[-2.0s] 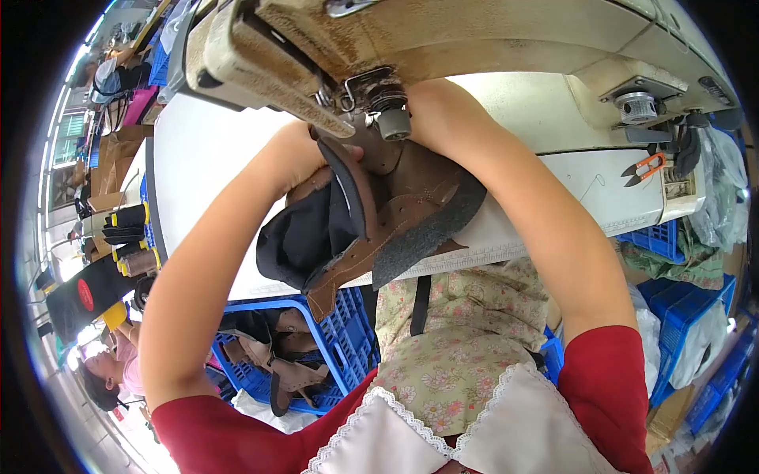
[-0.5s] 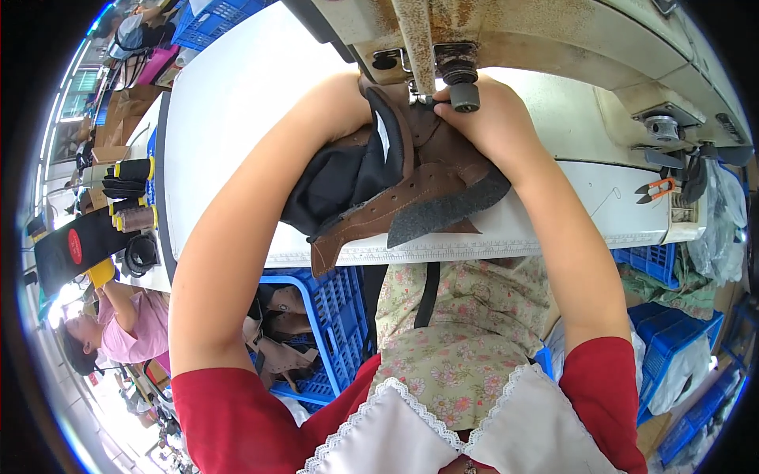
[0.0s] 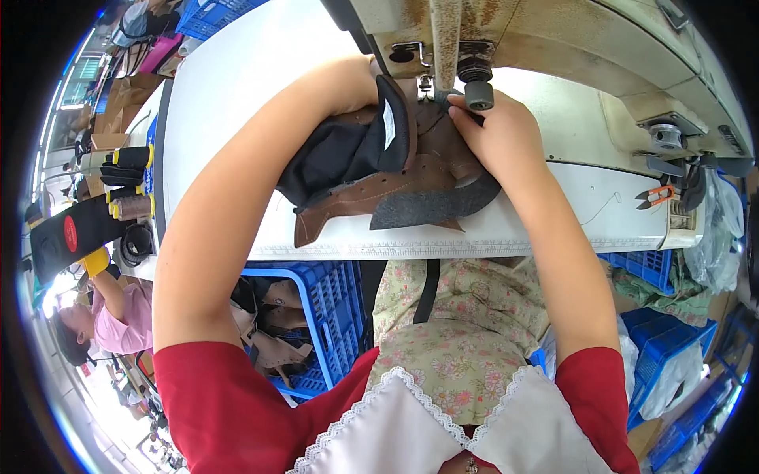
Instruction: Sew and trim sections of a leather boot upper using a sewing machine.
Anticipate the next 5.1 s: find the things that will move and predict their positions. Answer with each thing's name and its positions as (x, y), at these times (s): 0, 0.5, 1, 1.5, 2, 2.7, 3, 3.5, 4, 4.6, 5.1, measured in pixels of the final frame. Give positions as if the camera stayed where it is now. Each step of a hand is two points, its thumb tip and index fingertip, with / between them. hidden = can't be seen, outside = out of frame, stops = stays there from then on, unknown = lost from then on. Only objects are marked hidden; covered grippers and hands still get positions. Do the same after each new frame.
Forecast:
brown leather boot upper with black lining: (385, 160) (376, 147) (371, 131) (373, 124) (358, 110) (347, 108) (345, 108) (341, 102) (340, 96) (338, 74) (337, 70)
left hand: (394, 107)/(385, 85) (387, 95)/(379, 76) (388, 67)/(383, 55) (397, 54)/(400, 42) (311, 165)/(299, 176) (412, 158)/(429, 136) (408, 159)/(431, 134) (405, 163)/(428, 142) (405, 156)/(428, 137) (397, 134)/(418, 119) (389, 135)/(414, 119)
right hand: (455, 110)/(461, 112) (448, 112)/(448, 103) (442, 116)/(442, 105) (443, 117)/(447, 114) (453, 160)/(450, 128) (456, 149)/(448, 129) (464, 162)/(451, 132) (467, 162)/(449, 135) (459, 166)/(448, 135) (450, 151)/(441, 120) (452, 149)/(441, 127)

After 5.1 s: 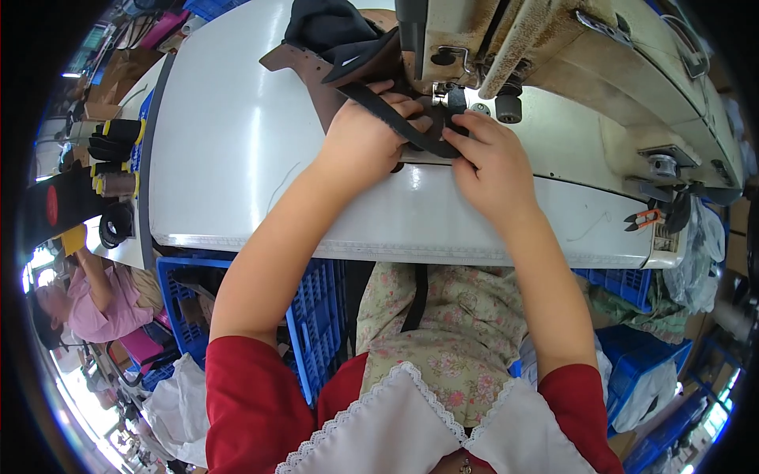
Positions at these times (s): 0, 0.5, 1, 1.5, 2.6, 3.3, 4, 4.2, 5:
brown leather boot upper with black lining: (353, 64) (352, 59) (357, 48) (356, 64) (353, 53) (346, 50) (331, 61) (330, 61) (318, 76)
left hand: (396, 137)/(423, 123) (400, 131)/(424, 118) (398, 114)/(428, 103) (374, 180)/(387, 161) (390, 130)/(419, 119) (386, 126)/(416, 117) (393, 121)/(416, 112) (393, 123)/(413, 115) (409, 122)/(410, 117)
right hand: (457, 157)/(450, 134) (451, 165)/(447, 135) (448, 150)/(445, 130) (439, 169)/(435, 141) (432, 170)/(441, 137) (432, 171)/(439, 140) (432, 168)/(439, 136) (430, 168)/(439, 138) (432, 164)/(453, 126)

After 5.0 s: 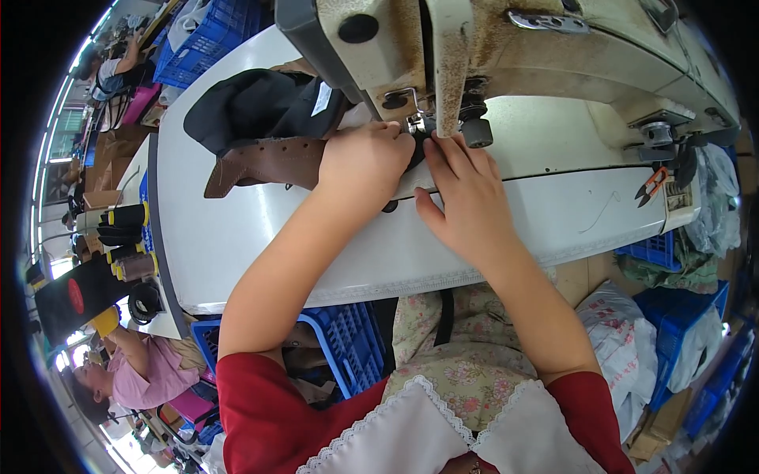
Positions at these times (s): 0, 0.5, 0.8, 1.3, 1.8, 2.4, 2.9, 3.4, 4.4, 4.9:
brown leather boot upper with black lining: (291, 135) (292, 138) (288, 136) (287, 132) (286, 144) (289, 158) (291, 171) (291, 155) (302, 177) (317, 201)
left hand: (391, 155)/(391, 150) (343, 235)/(352, 220) (336, 194)/(344, 166) (343, 189)/(364, 163) (359, 199)/(360, 183) (376, 208)/(372, 195) (387, 209)/(386, 198) (354, 197)/(372, 169) (355, 240)/(363, 208) (395, 245)/(396, 213)
right hand: (425, 191)/(435, 148) (398, 185)/(393, 164) (403, 175)/(397, 157) (405, 192)/(396, 171) (409, 189)/(407, 171) (417, 180)/(417, 166) (422, 178)/(412, 159) (419, 171)/(414, 158) (421, 182)/(412, 163) (438, 174)/(422, 156)

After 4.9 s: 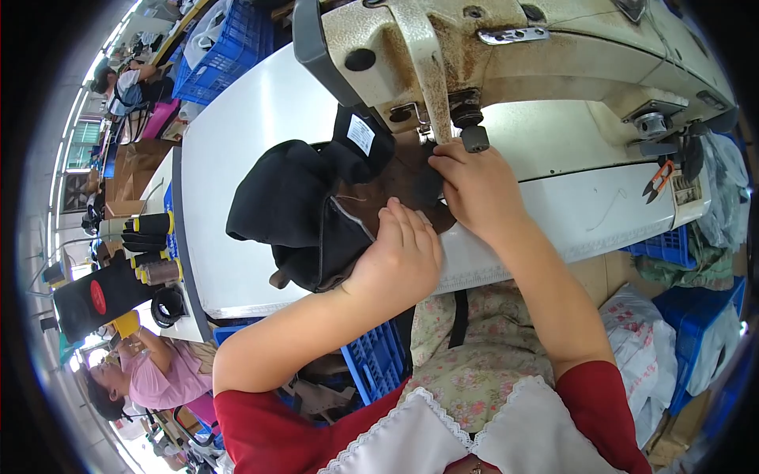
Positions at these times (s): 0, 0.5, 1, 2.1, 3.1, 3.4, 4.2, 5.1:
brown leather boot upper with black lining: (338, 207) (347, 212) (351, 216) (349, 207) (347, 214) (346, 216) (353, 202) (353, 198)
left hand: (411, 247)/(412, 217) (434, 240)/(430, 210) (483, 343)/(500, 310) (433, 265)/(434, 223) (415, 225)/(403, 188) (419, 229)/(410, 193) (418, 235)/(419, 199) (404, 235)/(419, 202)
right hand: (450, 180)/(435, 163) (456, 167)/(443, 157) (457, 174)/(438, 163) (445, 227)/(447, 207) (449, 236)/(444, 227) (458, 238)/(451, 225) (448, 194)/(443, 177) (451, 191)/(446, 177)

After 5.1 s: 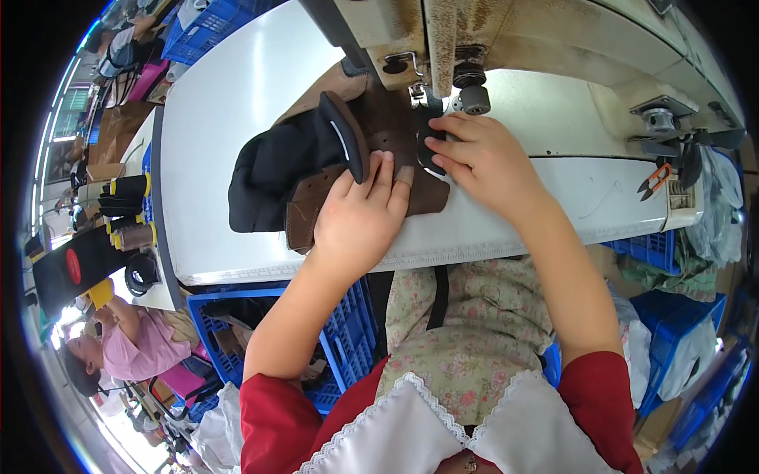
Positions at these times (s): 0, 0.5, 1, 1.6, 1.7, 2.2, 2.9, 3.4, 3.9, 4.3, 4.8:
brown leather boot upper with black lining: (334, 160) (335, 159) (339, 160) (345, 162) (345, 161) (347, 150) (342, 139) (337, 124) (331, 120) (330, 121) (328, 109)
left hand: (385, 203)/(404, 169) (389, 205)/(405, 170) (400, 203)/(411, 170) (414, 201)/(420, 168) (416, 200)/(421, 167) (419, 187)/(421, 153) (415, 179)/(417, 147) (409, 161)/(411, 128) (408, 155)/(408, 134) (406, 161)/(414, 141) (406, 150)/(413, 132)
right hand: (440, 161)/(436, 146) (437, 163)/(433, 148) (442, 160)/(437, 147) (450, 155)/(443, 142) (451, 153)/(443, 140) (453, 140)/(444, 124) (457, 132)/(450, 123) (449, 116)/(454, 103) (458, 117)/(445, 103) (475, 123)/(443, 111) (467, 114)/(442, 102)

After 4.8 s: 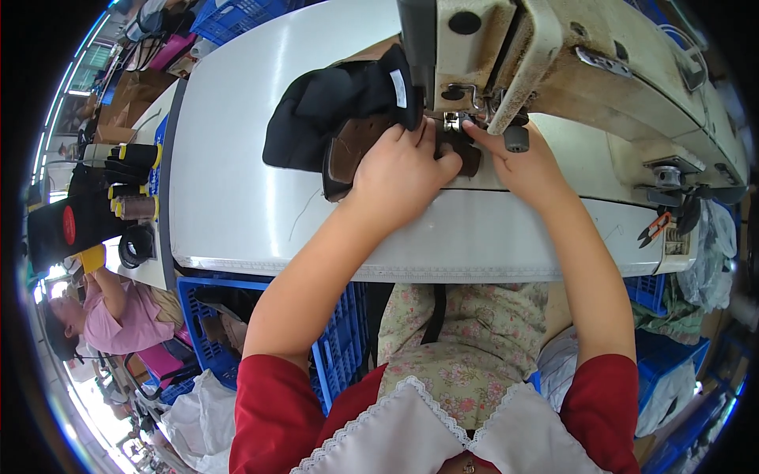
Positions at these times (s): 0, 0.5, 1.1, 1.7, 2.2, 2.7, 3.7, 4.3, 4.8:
brown leather boot upper with black lining: (361, 116) (355, 116) (355, 111) (360, 97) (359, 91) (367, 76) (372, 57) stops
left hand: (430, 169)/(438, 153) (430, 166)/(439, 144) (427, 168)/(443, 148) (421, 162)/(442, 145) (416, 155)/(435, 140) (414, 137)/(434, 125) (409, 124)/(428, 120) stops
right hand: (491, 143)/(470, 128) (497, 141)/(485, 136) (492, 140)/(470, 129) (477, 140)/(471, 127) (494, 139)/(465, 125) (484, 143)/(463, 125) (475, 134)/(464, 122) (483, 144)/(466, 125) (472, 138)/(476, 142)

